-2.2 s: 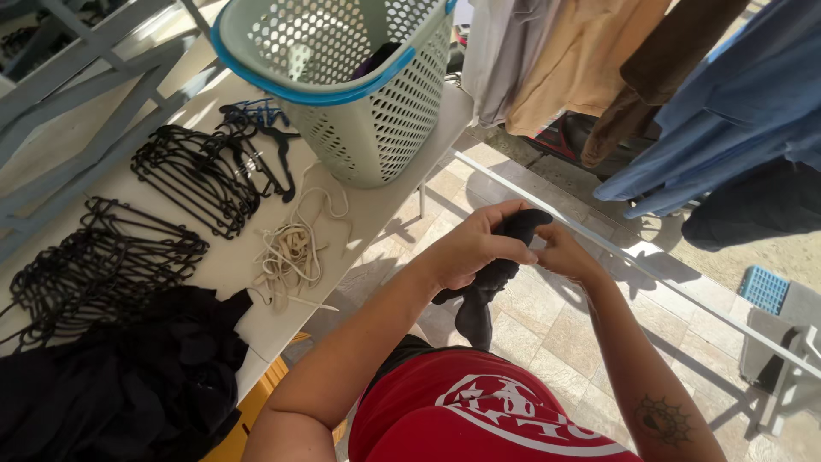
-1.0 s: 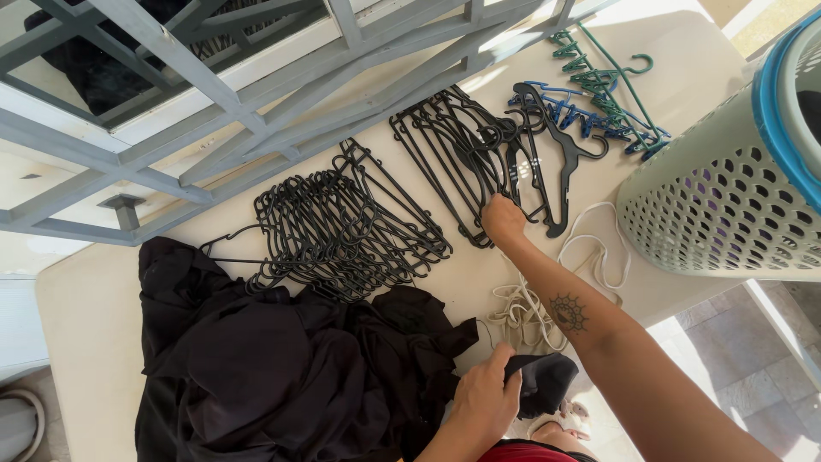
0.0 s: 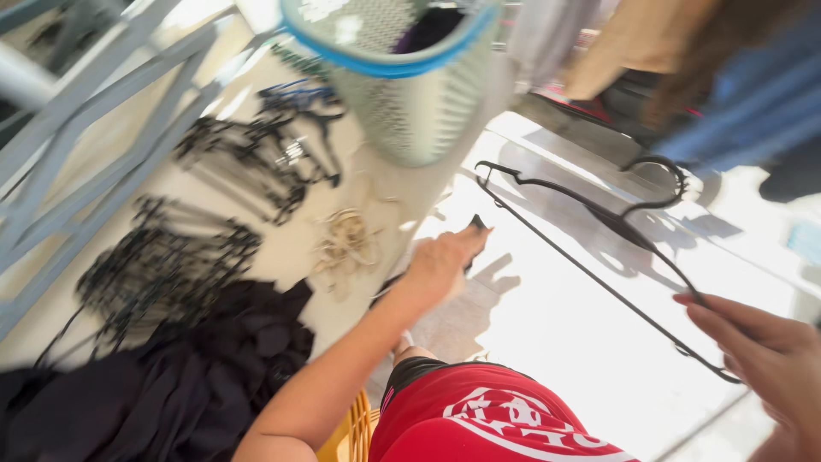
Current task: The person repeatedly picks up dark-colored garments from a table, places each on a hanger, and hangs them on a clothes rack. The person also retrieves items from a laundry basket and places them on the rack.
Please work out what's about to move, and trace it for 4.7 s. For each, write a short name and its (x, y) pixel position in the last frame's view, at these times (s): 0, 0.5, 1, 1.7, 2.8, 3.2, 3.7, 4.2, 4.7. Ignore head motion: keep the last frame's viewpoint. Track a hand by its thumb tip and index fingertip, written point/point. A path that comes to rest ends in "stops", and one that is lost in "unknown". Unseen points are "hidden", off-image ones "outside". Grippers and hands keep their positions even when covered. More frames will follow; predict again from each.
black polo shirt: (470, 244) (710, 203) outside outside outside outside outside outside outside
thin black hanger: (616, 244) (742, 228) outside outside hidden hidden hidden hidden hidden
left hand: (458, 260)/(488, 231) (687, 188)/(773, 180) outside outside outside outside outside outside outside
right hand: (689, 313)/(679, 300) (742, 308)/(745, 297) outside outside unknown

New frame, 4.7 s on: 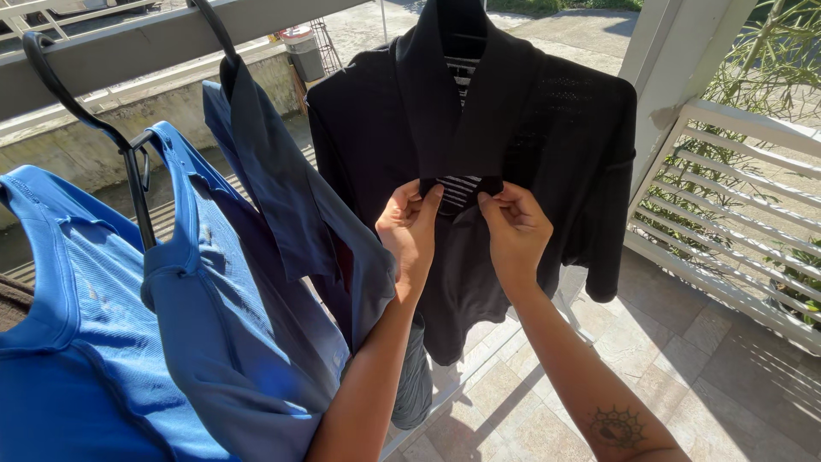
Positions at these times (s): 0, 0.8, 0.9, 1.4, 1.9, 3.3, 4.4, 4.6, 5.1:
black polo shirt: (468, 205) (489, 201) (490, 201) (490, 195) (483, 190) (484, 189) (488, 187) (488, 186) (480, 214)
left hand: (436, 187)/(433, 179) (449, 197)/(446, 205) (446, 197)/(445, 203) (453, 210)/(456, 199) (459, 206)/(455, 194) (464, 207)/(460, 200) (471, 208)/(465, 205) (474, 214)/(465, 212) (416, 174)/(404, 162)
right hand: (484, 197)/(491, 188) (470, 200)/(471, 203) (470, 199)/(470, 204) (472, 198)/(470, 205) (469, 211)/(471, 207) (477, 205)/(485, 221) (482, 207)/(483, 220) (482, 208)/(483, 220) (552, 197)/(570, 185)

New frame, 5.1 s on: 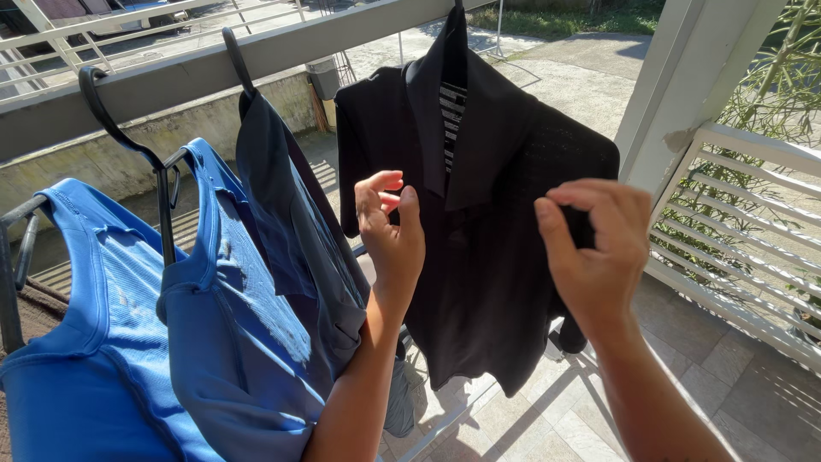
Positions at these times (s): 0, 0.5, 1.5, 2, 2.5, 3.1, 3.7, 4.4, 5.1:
black polo shirt: (472, 225) (487, 221) (452, 186) (434, 204) (425, 365) stops
thin black hanger: (455, 58) (447, 61) (411, 27) hidden hidden hidden hidden hidden hidden
left hand: (412, 188)/(400, 176) (465, 100)/(450, 104) (390, 115)/(388, 110) (458, 295)/(451, 300) outside outside unknown
right hand: (540, 207)/(557, 196) (560, 210)/(562, 195) (492, 171)/(495, 158) (461, 217)/(467, 169) (486, 391)/(473, 376) outside outside outside outside

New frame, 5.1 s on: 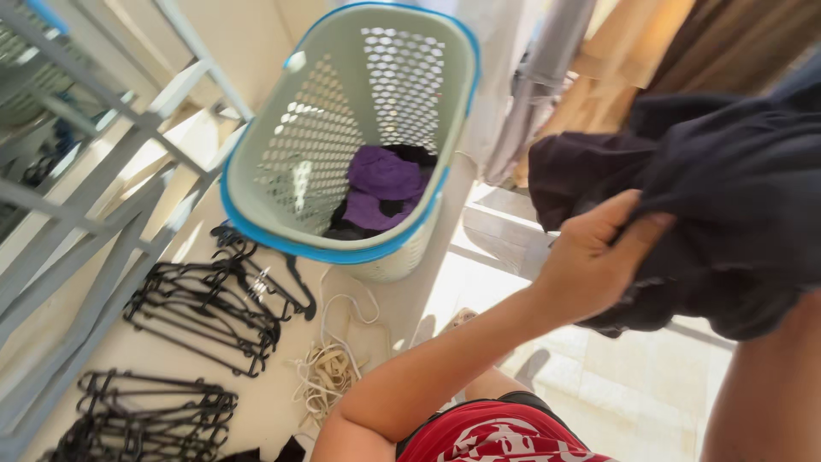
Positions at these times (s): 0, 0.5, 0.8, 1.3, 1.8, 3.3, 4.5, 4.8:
dark maroon button-up shirt: (680, 212) outside outside outside outside outside outside outside
left hand: (660, 222)/(667, 222) (654, 207)/(634, 230) (767, 219)/(725, 206) (747, 345)/(710, 313) (802, 289)/(797, 278) (609, 230)/(603, 229) (748, 268)/(728, 279) (739, 272)/(718, 260)
right hand: (710, 157)/(710, 154) outside outside outside outside (812, 253)/(794, 253) (786, 218)/(754, 232) outside/(804, 226)

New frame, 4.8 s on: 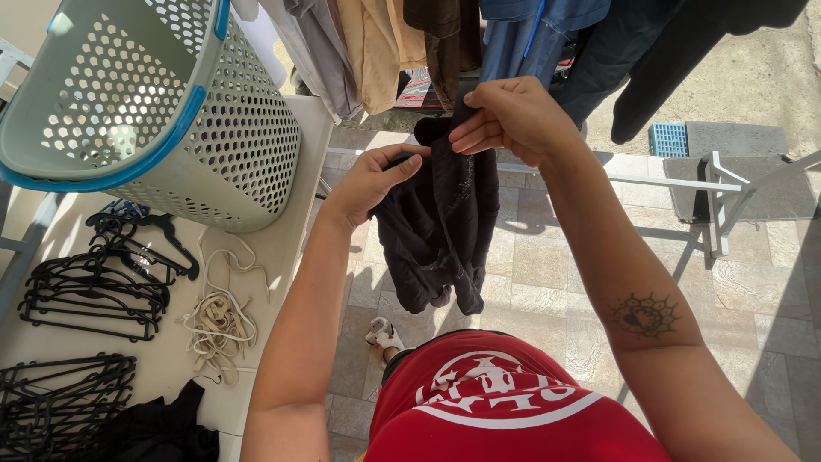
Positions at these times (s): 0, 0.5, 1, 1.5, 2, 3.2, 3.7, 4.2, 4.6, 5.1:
dark maroon button-up shirt: (436, 218) (462, 237) (318, 316) (225, 375) (239, 355) (477, 216) (552, 158) (645, 142) outside outside
thick black hanger: (159, 231) (159, 231) (159, 231) (158, 248) (107, 233) (509, 231) (654, 102) (716, 19) outside outside
left hand: (421, 162)/(431, 154) (400, 196)/(394, 189) (288, 297)/(293, 298) (236, 349)/(243, 349) (254, 352)/(255, 346) (507, 229)/(506, 209) (608, 88)/(603, 74) (666, 40)/(666, 25) outside outside
right hand: (469, 94)/(462, 107) (544, 209)/(550, 204) (290, 280)/(303, 279) (186, 272)/(199, 254) (150, 259)/(152, 246) (530, 257)/(534, 240) (604, 207)/(616, 206) (766, 181)/(762, 152) outside outside

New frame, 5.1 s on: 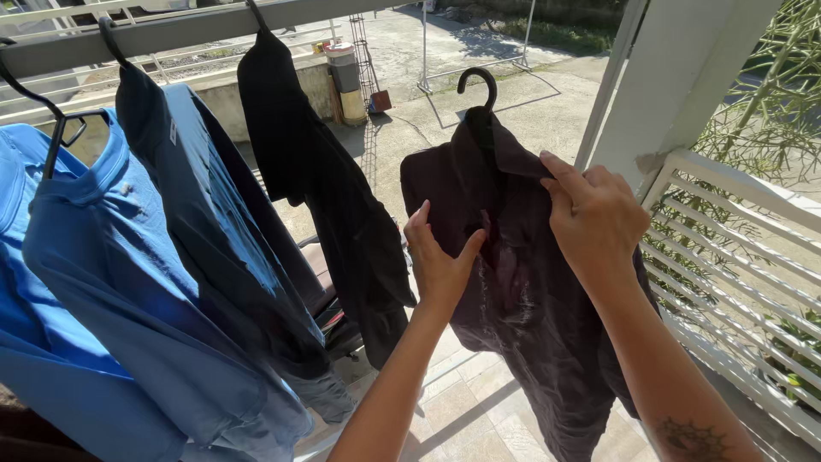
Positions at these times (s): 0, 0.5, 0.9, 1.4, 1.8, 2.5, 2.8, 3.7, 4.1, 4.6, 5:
dark maroon button-up shirt: (532, 282) (429, 162) (451, 145) (426, 156) (415, 136) (419, 155) (418, 163) (409, 158) (413, 157) (409, 154) (370, 143)
thick black hanger: (485, 122) (373, 11) outside stops
left hand: (481, 235)/(427, 203) (366, 147)/(355, 147) (368, 168)/(363, 153) (363, 157)/(357, 157) (363, 162)/(350, 164) (374, 170)/(369, 167) (357, 162)/(350, 183) (349, 160)/(349, 155) (354, 156)/(360, 155) (352, 153)/(356, 151) (380, 197)/(378, 182)
right hand: (549, 177)/(545, 158) (431, 63)/(427, 43) (399, 130)/(407, 114) (436, 150)/(455, 136) (420, 171)/(439, 154) (368, 165)/(383, 168) (372, 162)/(375, 171) (360, 153)/(361, 152) (365, 158)/(366, 153) (361, 153)/(364, 153) (383, 94)/(415, 55)

